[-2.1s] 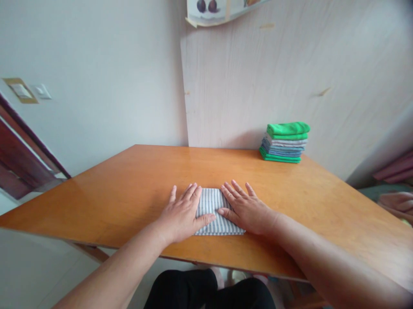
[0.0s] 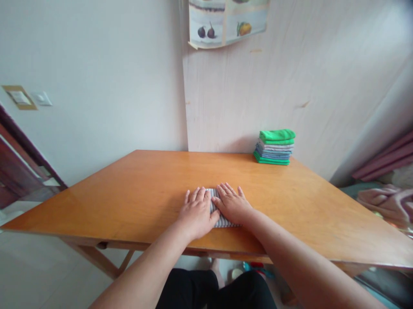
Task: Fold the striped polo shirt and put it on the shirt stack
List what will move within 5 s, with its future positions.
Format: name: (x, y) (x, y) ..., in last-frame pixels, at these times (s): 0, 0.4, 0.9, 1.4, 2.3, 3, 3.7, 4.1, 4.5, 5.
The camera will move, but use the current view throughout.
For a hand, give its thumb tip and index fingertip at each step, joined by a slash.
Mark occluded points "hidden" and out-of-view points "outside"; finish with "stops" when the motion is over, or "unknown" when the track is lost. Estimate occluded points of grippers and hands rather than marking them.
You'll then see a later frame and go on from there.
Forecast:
left hand: (217, 211)/(210, 193) (217, 211)/(211, 193) (195, 198)/(195, 187) (185, 211)/(190, 203) (196, 198)/(198, 199) (195, 198)/(195, 200) (198, 196)/(200, 196) stops
right hand: (213, 199)/(216, 188) (213, 199)/(215, 188) (213, 198)/(215, 185) (200, 209)/(200, 195) (204, 223)/(204, 198) (211, 201)/(211, 200) (204, 213)/(205, 200) (204, 218)/(202, 203) (203, 217)/(201, 207) (199, 220)/(200, 221)

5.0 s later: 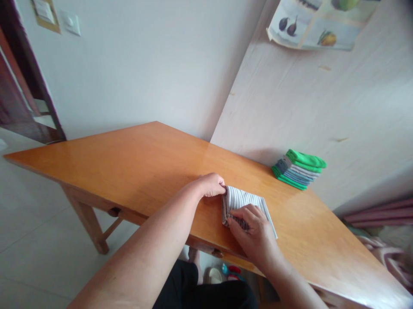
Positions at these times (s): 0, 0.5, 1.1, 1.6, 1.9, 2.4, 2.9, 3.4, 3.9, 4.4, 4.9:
left hand: (223, 194)/(222, 194) (224, 192)/(222, 194) (225, 191)/(222, 194) (226, 189)/(221, 193) (222, 180)/(221, 184) (254, 193)/(239, 185) (245, 203)/(231, 186) (242, 205)/(234, 188) stops
right hand: (232, 219)/(231, 220) (236, 212)/(238, 225) (229, 207)/(229, 189) (226, 209)/(228, 191) (238, 200)/(238, 187) (276, 202)/(265, 195) (283, 205)/(270, 202) (249, 200)/(248, 189) (246, 204)/(247, 191) (250, 204)/(251, 194) (274, 213)/(271, 204)

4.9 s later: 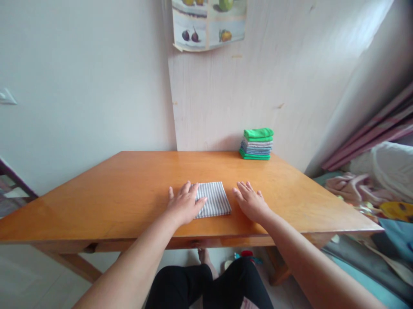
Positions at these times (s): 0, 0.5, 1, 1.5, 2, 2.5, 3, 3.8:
left hand: (205, 197)/(197, 184) (199, 186)/(192, 174) (199, 201)/(195, 187) (201, 201)/(196, 186) unknown
right hand: (233, 191)/(235, 185) (247, 200)/(243, 196) (252, 199)/(248, 199) (254, 199)/(250, 200) (253, 200)/(250, 200) (253, 201)/(250, 200) (250, 203)/(248, 202) (230, 213)/(229, 212)

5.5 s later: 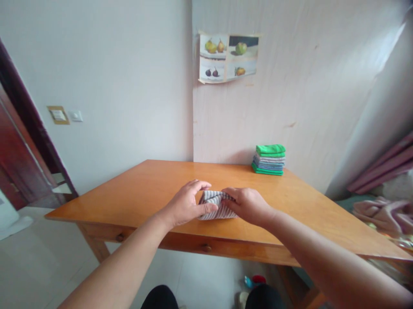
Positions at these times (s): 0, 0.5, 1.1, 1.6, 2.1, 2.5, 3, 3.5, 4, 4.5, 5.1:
grey and white striped polo shirt: (217, 205) (219, 209) (207, 202) (206, 202) (207, 203) (213, 207) (227, 223) (236, 227) (244, 219) (243, 219) (241, 223)
left hand: (215, 207)/(211, 189) (216, 203)/(212, 190) (196, 184)/(194, 184) (192, 178)/(197, 183) (194, 179)/(201, 187) (199, 183)/(199, 187) (223, 203)/(220, 203) (233, 211)/(226, 203) (225, 230)/(223, 202) (232, 229)/(229, 215) (236, 238)/(227, 202)
right hand: (225, 202)/(224, 199) (224, 202)/(229, 205) (236, 212)/(232, 199) (228, 185)/(234, 193) (228, 182)/(233, 191) (242, 199)/(242, 203) (235, 217)/(229, 198) (236, 217)/(229, 211) (255, 208)/(246, 201) (255, 209)/(247, 203) (245, 213)/(237, 206)

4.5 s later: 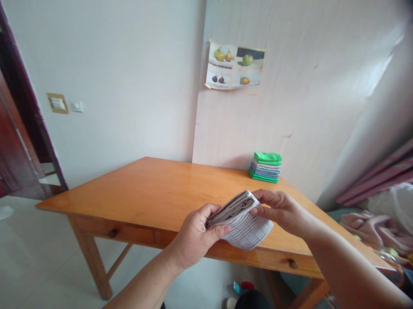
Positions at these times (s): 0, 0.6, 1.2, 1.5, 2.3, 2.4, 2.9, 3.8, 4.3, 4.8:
grey and white striped polo shirt: (241, 221) (239, 224) (231, 217) (222, 214) (214, 212) (215, 212) (220, 219) (223, 230) (217, 228) (215, 225)
left hand: (230, 228)/(228, 216) (234, 237)/(226, 203) (224, 194)/(222, 190) (209, 189)/(209, 185) (198, 189)/(205, 194) (197, 190)/(204, 194) (197, 195)/(202, 197) (217, 203)/(213, 211) (203, 199)/(201, 207) (201, 196)/(199, 205)
right hand: (254, 212)/(245, 205) (244, 215)/(236, 208) (246, 227)/(240, 211) (249, 231)/(245, 214) (231, 197)/(234, 201) (232, 197)/(234, 201) (233, 202)/(234, 206) (240, 208)/(234, 204) (255, 256)/(246, 242) (248, 250)/(246, 249)

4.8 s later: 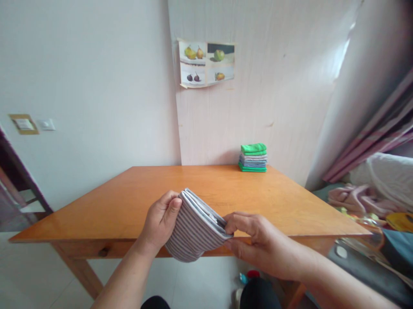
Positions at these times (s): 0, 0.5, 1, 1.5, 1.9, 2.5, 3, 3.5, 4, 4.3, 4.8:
grey and white striped polo shirt: (196, 227) (197, 229) (197, 229) (200, 231) (209, 241) (220, 226) (218, 222) (211, 200) (214, 210) (212, 213) (212, 213)
left hand: (180, 200)/(181, 209) (184, 203)/(185, 211) (187, 202)/(186, 210) (196, 207)/(191, 216) (209, 217)/(201, 222) (198, 237)/(197, 223) (193, 213)/(196, 214) (196, 194)/(195, 194) (197, 229)/(199, 215) (192, 208)/(194, 204) (210, 208)/(208, 196)
right hand: (229, 245)/(228, 244) (216, 239)/(222, 237) (216, 243)/(225, 243) (216, 236)/(216, 223) (216, 221)/(221, 224) (231, 208)/(233, 211) (231, 203)/(232, 205) (228, 191)/(230, 193) (239, 217)/(229, 210) (242, 206)/(235, 201) (215, 207)/(217, 197)

